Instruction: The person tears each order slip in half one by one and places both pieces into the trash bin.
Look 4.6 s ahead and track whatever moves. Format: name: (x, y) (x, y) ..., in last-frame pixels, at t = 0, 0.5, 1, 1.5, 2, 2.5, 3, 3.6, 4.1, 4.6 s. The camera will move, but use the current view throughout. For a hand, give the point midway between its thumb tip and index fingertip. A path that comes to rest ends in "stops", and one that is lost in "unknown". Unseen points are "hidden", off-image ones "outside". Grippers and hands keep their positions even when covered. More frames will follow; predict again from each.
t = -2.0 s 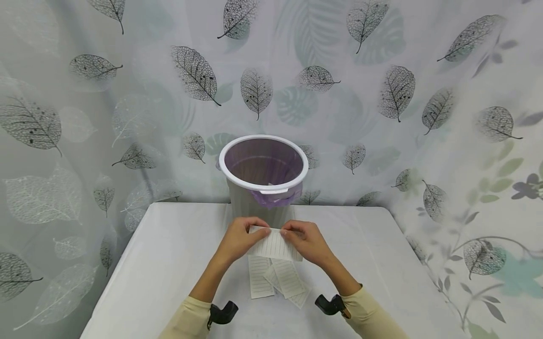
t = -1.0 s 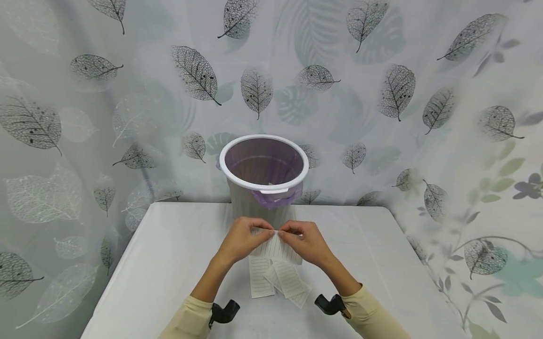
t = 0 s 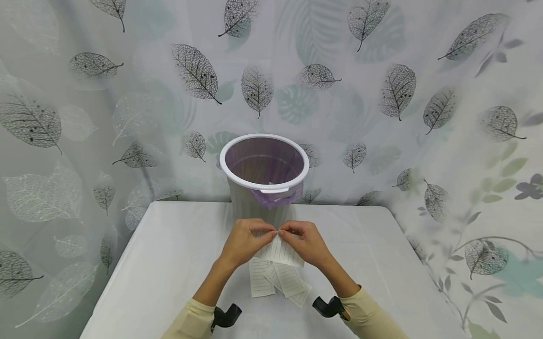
white lined order slip: (277, 249) (277, 250) (275, 246) (274, 244) (273, 243) (273, 241) stops
left hand: (279, 234) (278, 235) (272, 233) (270, 232) (270, 230) stops

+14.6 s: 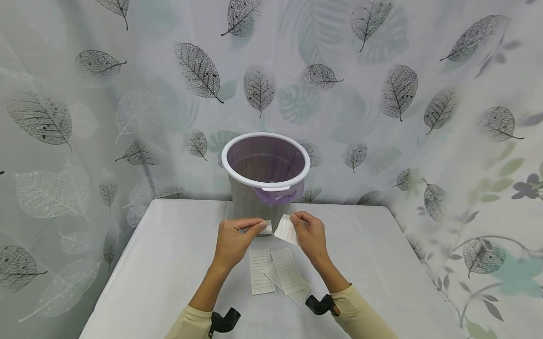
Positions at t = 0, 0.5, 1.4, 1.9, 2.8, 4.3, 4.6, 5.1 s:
white lined order slip: (271, 232) (267, 230) (258, 230) (256, 217) (251, 170) (254, 165) (263, 176) hidden
half of a white lined order slip: hidden hidden (291, 225) (293, 217) (288, 172) (266, 175) hidden hidden
left hand: (267, 224) (267, 225) (264, 218) (263, 202) (259, 155) (263, 150) (261, 152) (256, 160)
right hand: (292, 217) (293, 217) (298, 212) (299, 202) (294, 158) (278, 153) (279, 156) (291, 165)

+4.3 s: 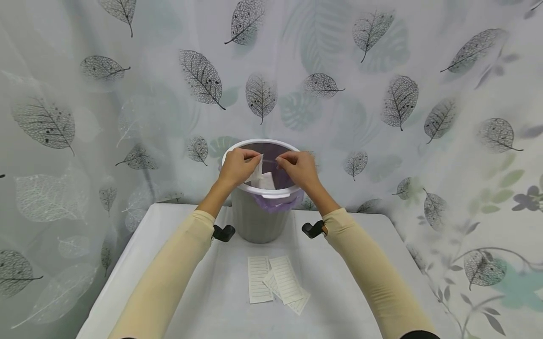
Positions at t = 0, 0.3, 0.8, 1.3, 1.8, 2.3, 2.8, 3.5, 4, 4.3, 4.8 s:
white lined order slip: (255, 171) (264, 182) hidden hidden hidden hidden hidden hidden hidden hidden hidden
left hand: (264, 156) (262, 158) (257, 166) (256, 191) (262, 219) (261, 238) (257, 253) (255, 266) (256, 268) (256, 268) (258, 264)
right hand: (279, 160) (280, 162) (292, 172) (292, 199) (290, 227) (291, 244) (294, 261) (292, 273) (296, 277) (295, 280) (295, 268)

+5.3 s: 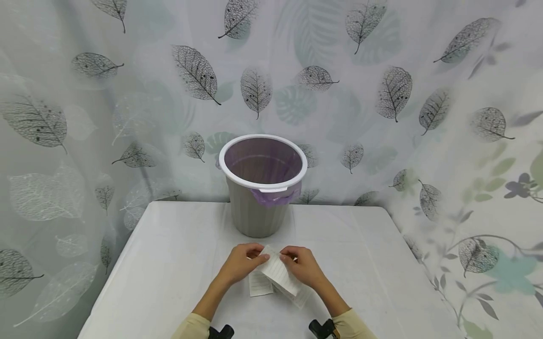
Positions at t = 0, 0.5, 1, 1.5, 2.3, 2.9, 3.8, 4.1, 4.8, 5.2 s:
white lined order slip: (281, 272) (275, 264) (276, 270) (274, 271) (274, 270) (273, 268) (272, 265) stops

